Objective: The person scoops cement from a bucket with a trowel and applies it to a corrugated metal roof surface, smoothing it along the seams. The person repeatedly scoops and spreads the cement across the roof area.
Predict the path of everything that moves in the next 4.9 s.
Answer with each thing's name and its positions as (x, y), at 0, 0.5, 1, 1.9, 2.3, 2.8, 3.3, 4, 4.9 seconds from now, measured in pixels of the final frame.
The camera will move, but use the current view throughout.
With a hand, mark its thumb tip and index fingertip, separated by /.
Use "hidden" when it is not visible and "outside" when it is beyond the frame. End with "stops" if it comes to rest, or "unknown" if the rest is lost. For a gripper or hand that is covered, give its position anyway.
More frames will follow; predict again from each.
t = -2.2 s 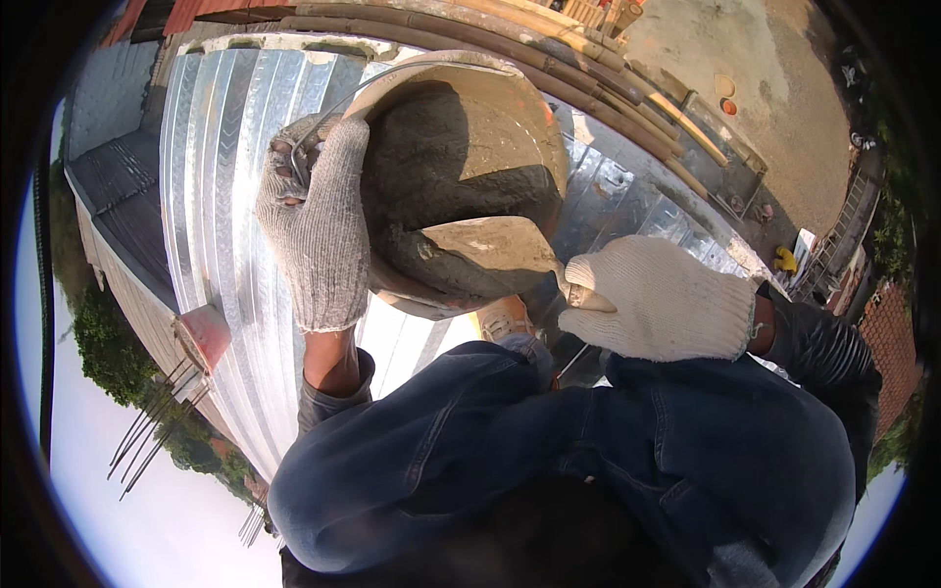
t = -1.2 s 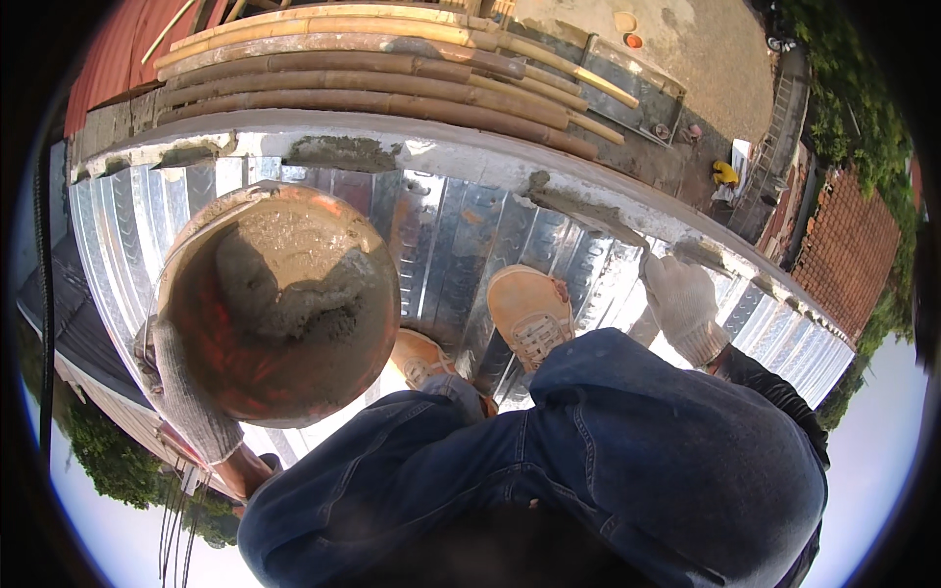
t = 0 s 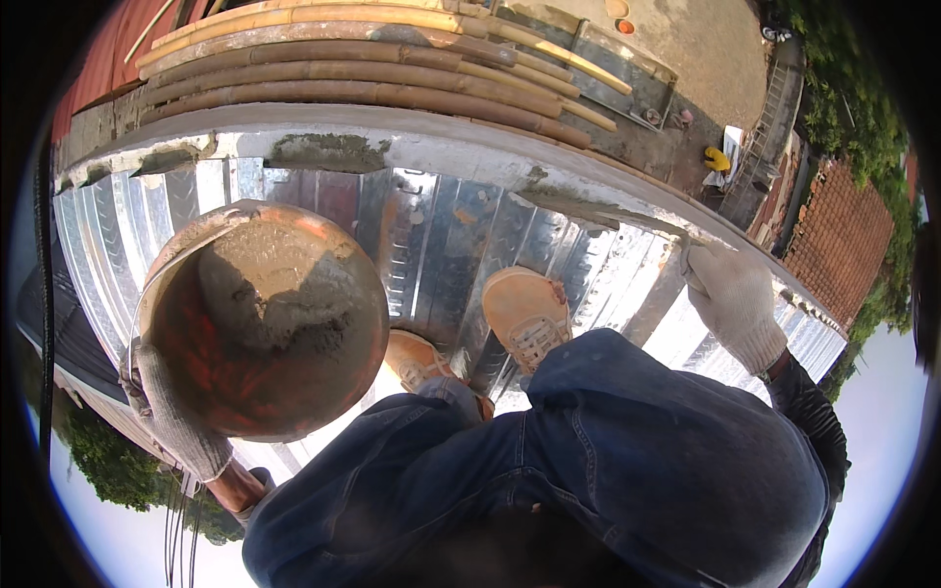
orange-red plastic bucket of cement: (263, 320) (265, 316) (261, 323) (257, 317) (258, 318) (255, 317) (262, 316) (264, 303) (270, 301)
metal trowel with wooden handle: (625, 216) (510, 167) (598, 184) (622, 207) (614, 212) (611, 209) (587, 217) (636, 232) (585, 235)
left hand: (154, 366)/(140, 350) (155, 358)/(142, 342) (152, 362)/(138, 345) (149, 355)/(140, 339) (150, 357)/(138, 338) (147, 360)/(137, 341) (155, 358)/(143, 337) (154, 349)/(150, 334) (155, 346)/(155, 331)
right hand: (695, 278)/(696, 263) (590, 126)/(582, 118) (676, 214)/(671, 202) (669, 265)/(680, 256) (672, 270)/(686, 262) (662, 275)/(682, 270) (644, 284)/(652, 277) (627, 319)/(636, 317) (622, 297)/(640, 296)

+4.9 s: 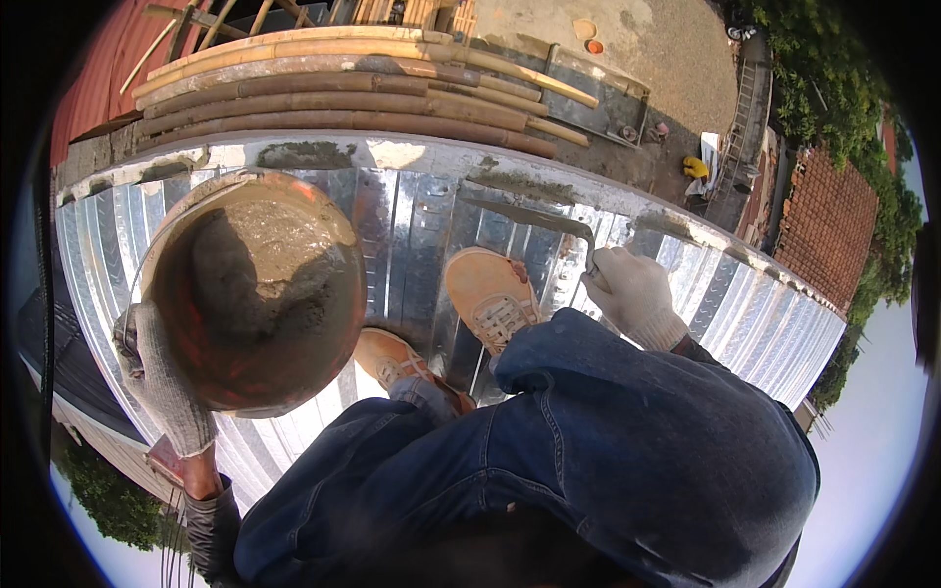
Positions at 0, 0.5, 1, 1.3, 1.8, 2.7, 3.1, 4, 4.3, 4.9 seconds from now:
orange-red plastic bucket of cement: (253, 291) (257, 289) (253, 291) (254, 288) (261, 295) (264, 301) (259, 294) (258, 288) (249, 279) (239, 315)
metal trowel with wooden handle: (544, 220) (565, 158) (551, 183) (558, 198) (565, 193) (315, 262) (315, 286) (321, 329) (401, 248) (539, 187)
left hand: (146, 323)/(147, 311) (149, 317)/(150, 305) (149, 319)/(147, 308) (147, 313)/(148, 304) (169, 304)/(172, 304) (183, 266)/(189, 275) (173, 256)/(183, 254) (166, 262)/(176, 249) (154, 293)/(162, 284) (164, 329)/(174, 316)
right hand: (587, 275)/(606, 273) (593, 230)/(613, 224) (604, 236)/(613, 230) (611, 254)/(617, 249) (614, 265)/(627, 260) (419, 314)/(435, 280) (412, 325)/(421, 291) (411, 359)/(410, 326) (510, 305)/(516, 292) (602, 253)/(615, 242)

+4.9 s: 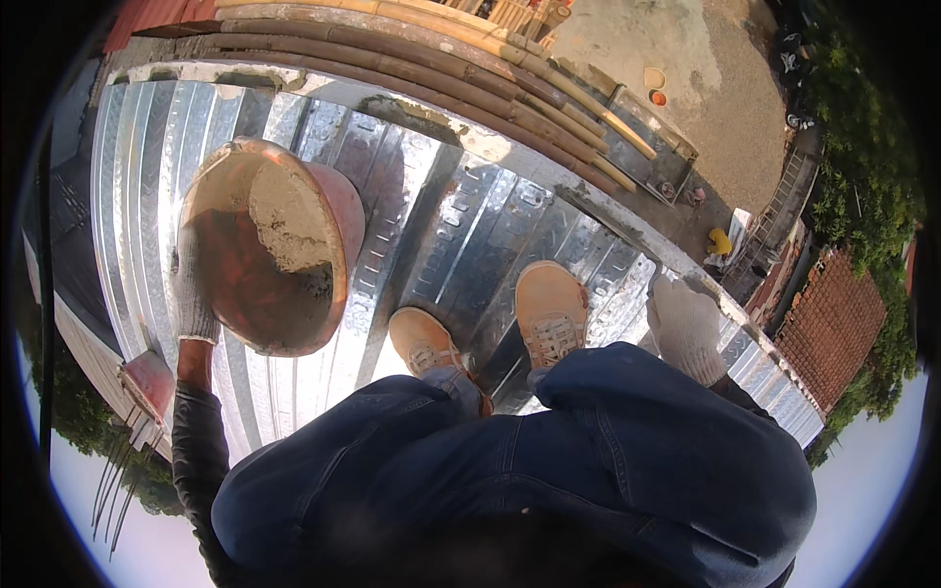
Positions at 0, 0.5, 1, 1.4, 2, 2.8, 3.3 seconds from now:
orange-red plastic bucket of cement: (272, 247) (301, 203) (263, 220) (262, 226) (243, 239) stops
metal trowel with wooden handle: (615, 226) (617, 209) (619, 190) (597, 190) (622, 204) (635, 231) (618, 276)
left hand: (186, 234)/(200, 224) (211, 188)/(224, 188) (198, 214)/(212, 207) (204, 215)/(216, 212) (189, 242)/(217, 230) (189, 232)/(207, 223) (194, 230)/(211, 210)
right hand: (651, 303)/(665, 297) (684, 339)/(693, 328) (660, 249)/(674, 241) (663, 222)/(669, 208) (665, 255)/(674, 244) (672, 287)/(686, 288) (665, 312)/(674, 310)

